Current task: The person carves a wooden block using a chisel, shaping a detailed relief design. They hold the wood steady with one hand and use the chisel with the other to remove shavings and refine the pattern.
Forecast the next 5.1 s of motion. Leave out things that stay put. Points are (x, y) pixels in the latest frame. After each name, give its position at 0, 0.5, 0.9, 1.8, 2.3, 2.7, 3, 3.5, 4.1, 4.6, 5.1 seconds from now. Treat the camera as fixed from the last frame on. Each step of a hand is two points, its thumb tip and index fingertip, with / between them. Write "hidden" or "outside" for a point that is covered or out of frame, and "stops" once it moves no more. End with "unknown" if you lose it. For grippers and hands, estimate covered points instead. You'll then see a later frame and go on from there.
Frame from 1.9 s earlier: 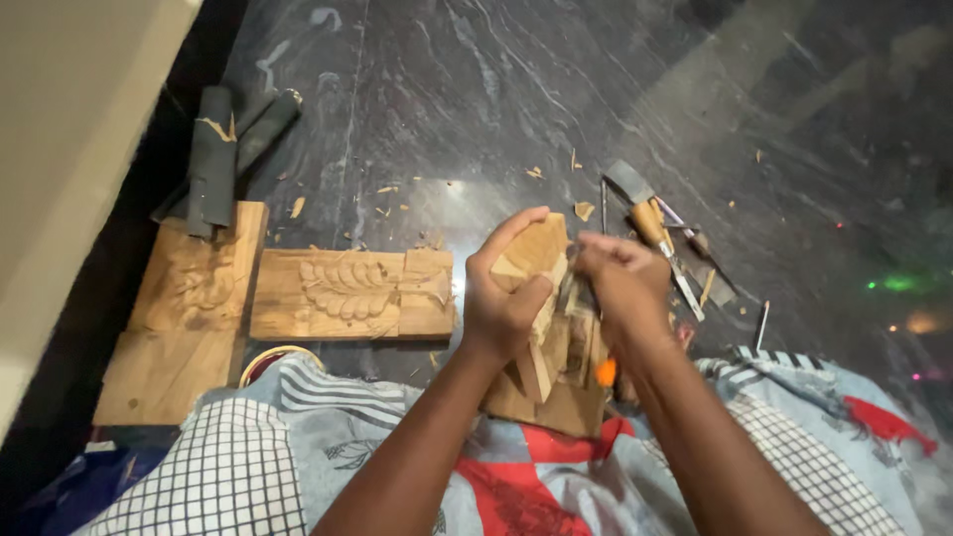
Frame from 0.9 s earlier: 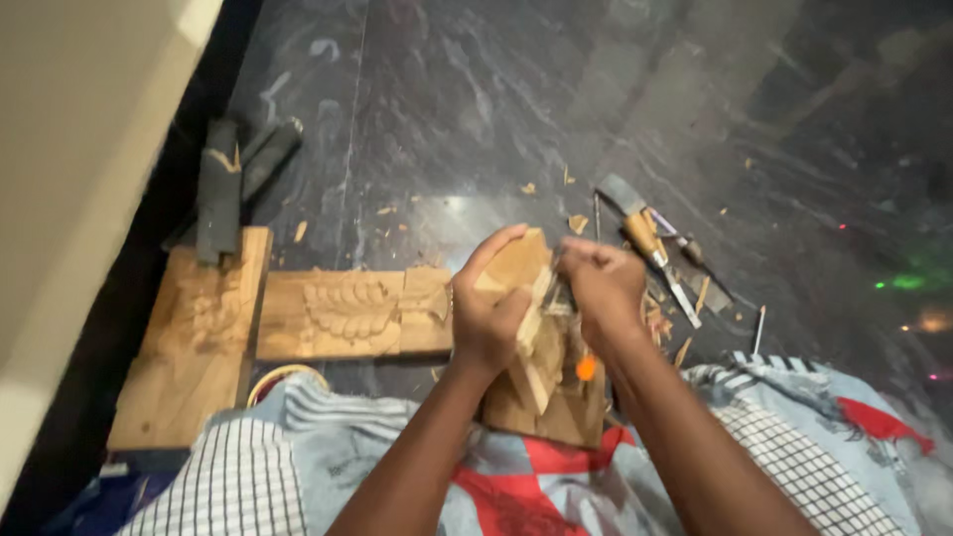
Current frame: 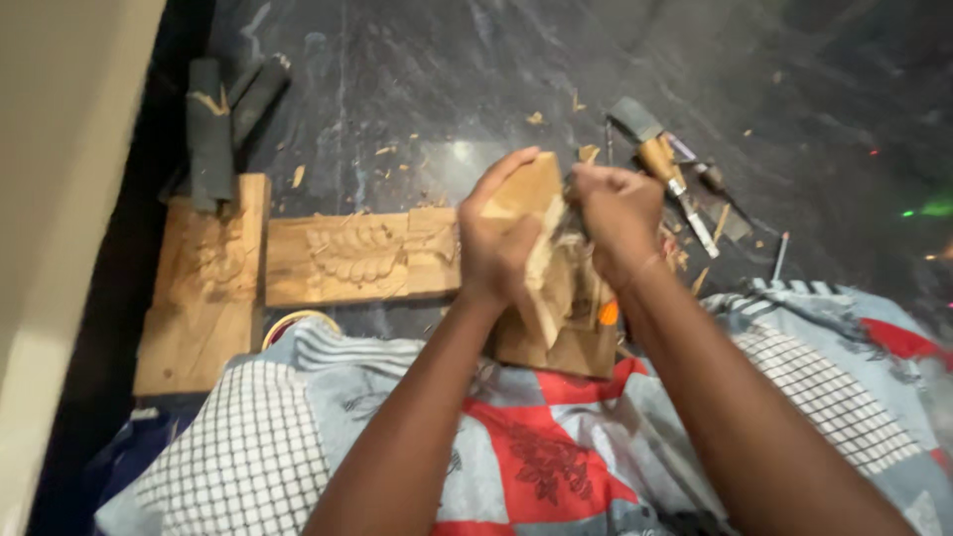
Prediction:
small carved wooden block: (539, 250) (547, 251) (541, 260) (524, 254) (527, 249) (525, 251) (526, 253) (523, 250) stops
folded piece of dark sandpaper: (570, 216) (569, 243) (565, 218) (673, 199) (564, 221) (568, 222) (606, 207) (568, 227) (555, 232) (552, 238) (554, 229)
left hand: (536, 218)/(538, 156) (534, 221)/(533, 157) (525, 222)/(527, 166) (498, 204)/(509, 144) (502, 209)/(515, 148) (498, 212)/(514, 153) (495, 210)/(510, 154) (494, 205)/(508, 153) stops
right hand: (577, 185)/(571, 186) (570, 196)/(563, 181) (567, 197)/(561, 194) (651, 198)/(650, 183) (583, 227)/(562, 206) (585, 233)/(559, 206) (611, 204)/(601, 189) (573, 236)/(560, 213) (564, 245)/(549, 227) (579, 250)/(551, 227) (577, 243)/(557, 221)

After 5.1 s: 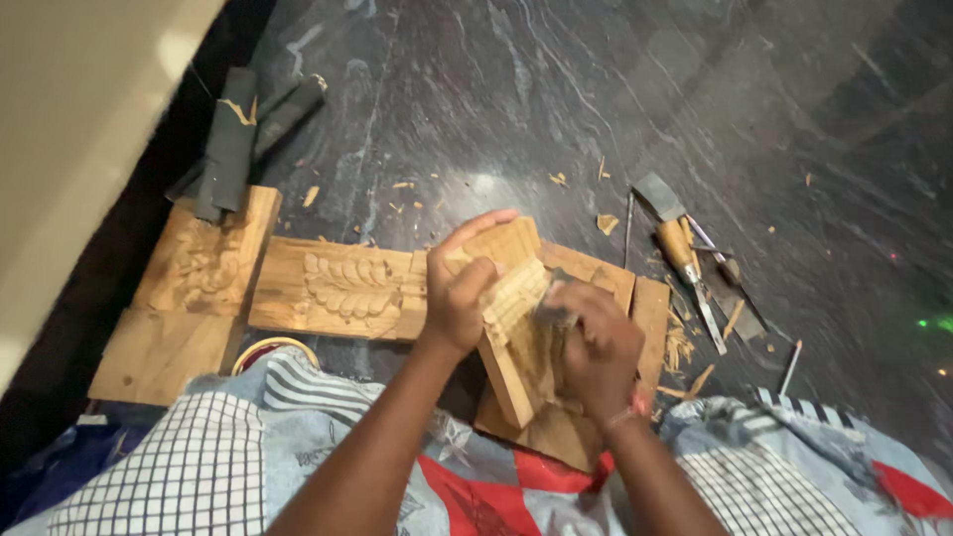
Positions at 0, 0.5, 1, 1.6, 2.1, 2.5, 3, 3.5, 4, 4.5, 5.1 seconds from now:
small carved wooden block: (514, 319) (510, 317) (516, 322) (512, 316) (515, 321) (510, 318) (511, 320) (510, 316) (521, 312) (582, 254) (544, 333)
folded piece of dark sandpaper: (555, 302) (550, 303) (554, 304) (558, 295) (562, 304) (553, 308) (560, 304) (555, 297) (661, 300) (697, 339) (599, 353)
left hand: (489, 271)/(514, 221) (490, 270)/(514, 220) (501, 276)/(524, 225) (495, 272)/(517, 224) (497, 275)/(523, 224) (493, 272)/(516, 220) (497, 276)/(520, 225) (492, 273)/(516, 225) (493, 273)/(520, 212) (547, 222)/(563, 182) (534, 310)/(521, 238)
right hand: (577, 320)/(559, 296) (585, 322)/(562, 293) (575, 320)/(550, 292) (583, 311)/(563, 287) (579, 311)/(566, 292) (569, 321)/(554, 300) (571, 315)/(561, 300) (566, 312)/(554, 296) (648, 310)/(652, 295) (664, 325)/(667, 315) (587, 358)/(588, 346)

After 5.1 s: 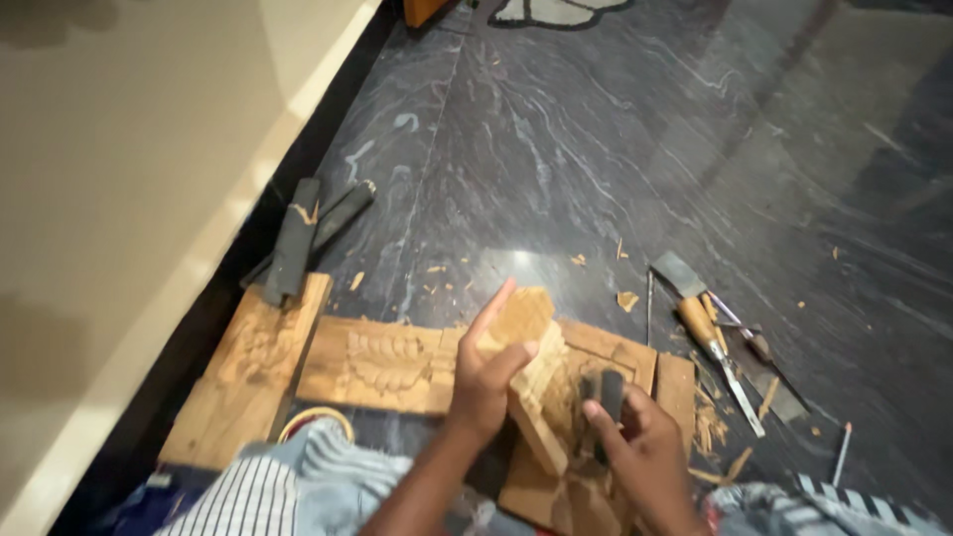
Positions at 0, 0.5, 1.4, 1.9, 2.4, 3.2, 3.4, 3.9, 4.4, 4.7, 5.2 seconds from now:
small carved wooden block: (536, 375) (508, 388) (543, 427) (535, 401) (533, 404) (540, 403) (544, 403) stops
folded piece of dark sandpaper: (603, 405) (622, 407) (605, 379) (590, 408) (594, 400) (574, 373) (577, 365) (579, 368) (570, 387) (567, 380) (579, 356)
left hand: (524, 353)/(516, 293) (487, 358)/(490, 373) (507, 367)/(494, 376) (518, 358)/(486, 353) (515, 369)/(492, 371) (527, 365)/(516, 352) (529, 364)/(518, 353) (530, 367)/(520, 350) (536, 369)/(525, 359) stops
right hand: (591, 409)/(594, 399) (617, 396)/(606, 390) (596, 381)/(600, 352) (590, 395)/(592, 369) (586, 403)/(607, 349) (572, 358)/(589, 339) (578, 349)/(590, 337) (575, 346)/(579, 342) (573, 342)/(583, 335) (570, 340)/(581, 332) (576, 344)/(587, 340)

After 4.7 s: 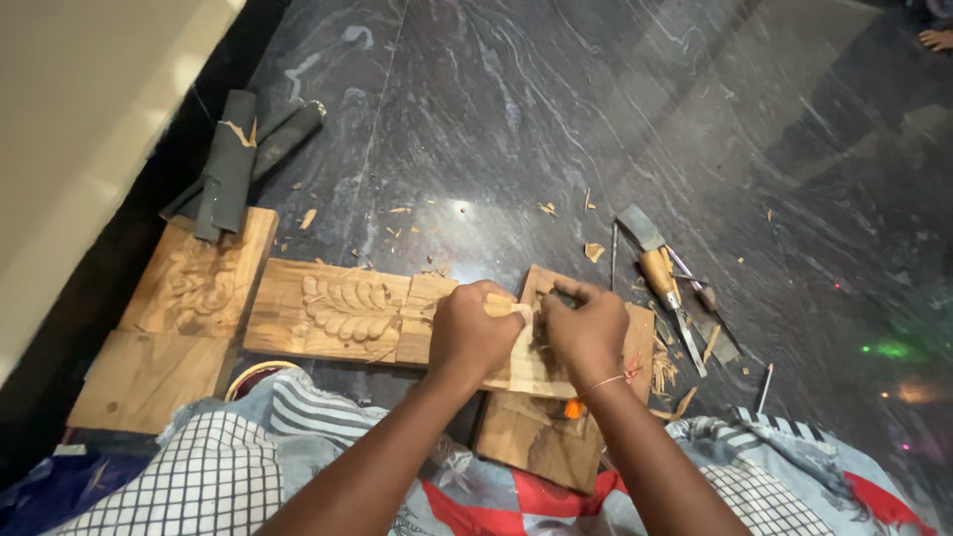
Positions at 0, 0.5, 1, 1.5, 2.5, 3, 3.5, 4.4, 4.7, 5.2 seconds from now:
small carved wooden block: (530, 351) (535, 353) (544, 365) (523, 358) (503, 301) (513, 302) (516, 304) (512, 318) stops
folded piece of dark sandpaper: (545, 322) (560, 298) (570, 314) (609, 357) (573, 327) (564, 339) (565, 328) (564, 314) (565, 309) (564, 317)
left hand: (522, 310)/(508, 298) (526, 314)/(512, 299) (536, 324)/(519, 303) (494, 351)/(474, 347) (499, 282)/(464, 254) (513, 273)/(470, 257) (492, 253)/(489, 246) (490, 265)/(498, 279) (491, 265)/(495, 282) (487, 260)/(490, 280)
right hand: (552, 281)/(561, 273) (558, 286)/(567, 282) (572, 290)/(574, 282) (599, 363)/(594, 365) (565, 327)/(563, 322) (557, 325)/(561, 323) (559, 317)/(558, 332) (555, 314)/(562, 318) stops

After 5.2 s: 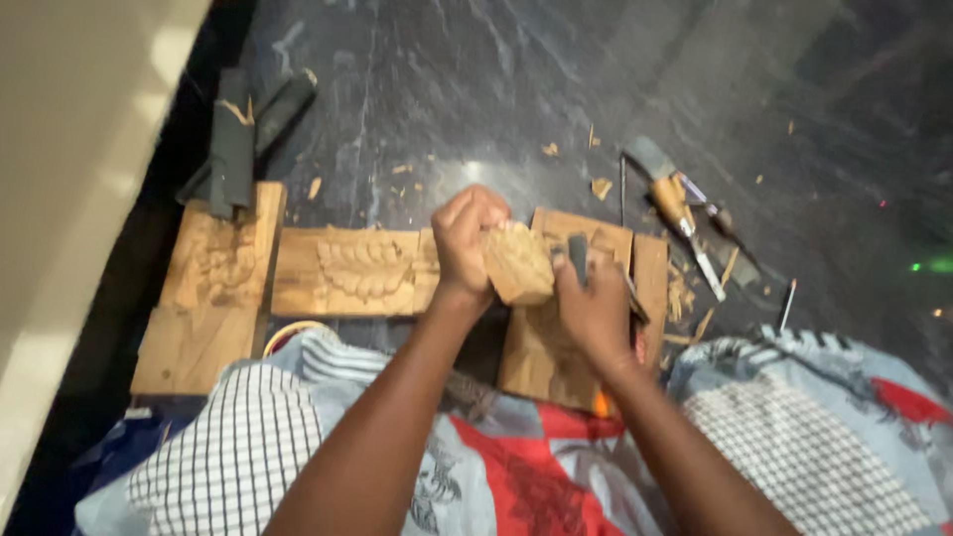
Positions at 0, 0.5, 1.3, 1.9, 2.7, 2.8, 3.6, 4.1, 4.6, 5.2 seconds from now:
small carved wooden block: (520, 264) (512, 269) (520, 252) (519, 252) (510, 249) (517, 261) (513, 253) (507, 250) stops
right hand: (560, 258)/(565, 260) (561, 264)/(565, 272) (557, 255)/(562, 266) (560, 258)/(561, 264) (558, 254)/(565, 262) (558, 252)/(566, 262) (548, 242)/(551, 262) (550, 248)/(555, 260) (552, 266)/(559, 275) (549, 270)/(556, 275)

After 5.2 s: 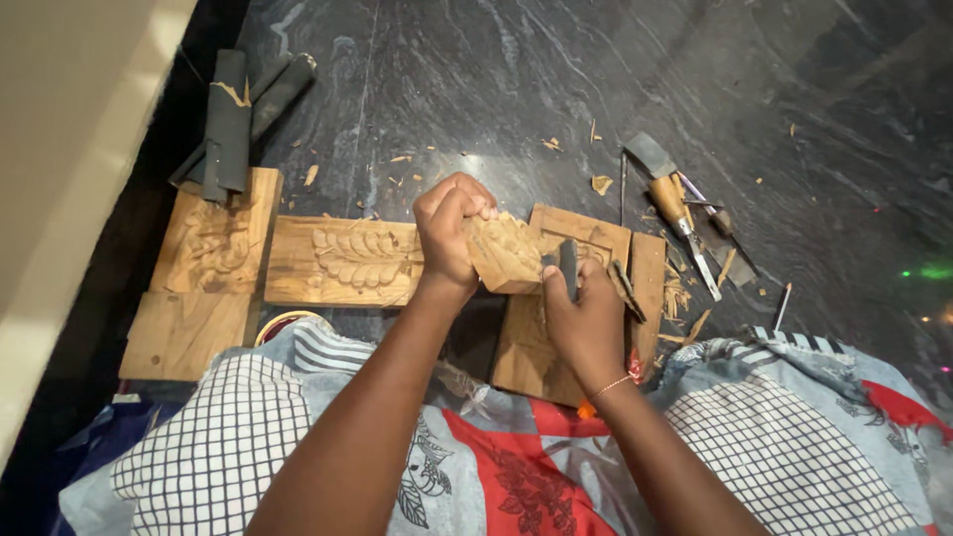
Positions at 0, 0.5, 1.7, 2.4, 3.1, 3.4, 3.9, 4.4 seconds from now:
folded piece of dark sandpaper: (563, 268) (559, 240) (553, 232) (552, 231) (560, 258) (633, 296) (573, 297) (561, 225)
right hand: (551, 275)/(558, 280) (546, 241)/(561, 247) (542, 232)/(552, 223) (541, 232)/(554, 239) (548, 264)/(562, 266) (624, 303)/(628, 315) (570, 278)/(564, 285) (553, 224)/(564, 218)

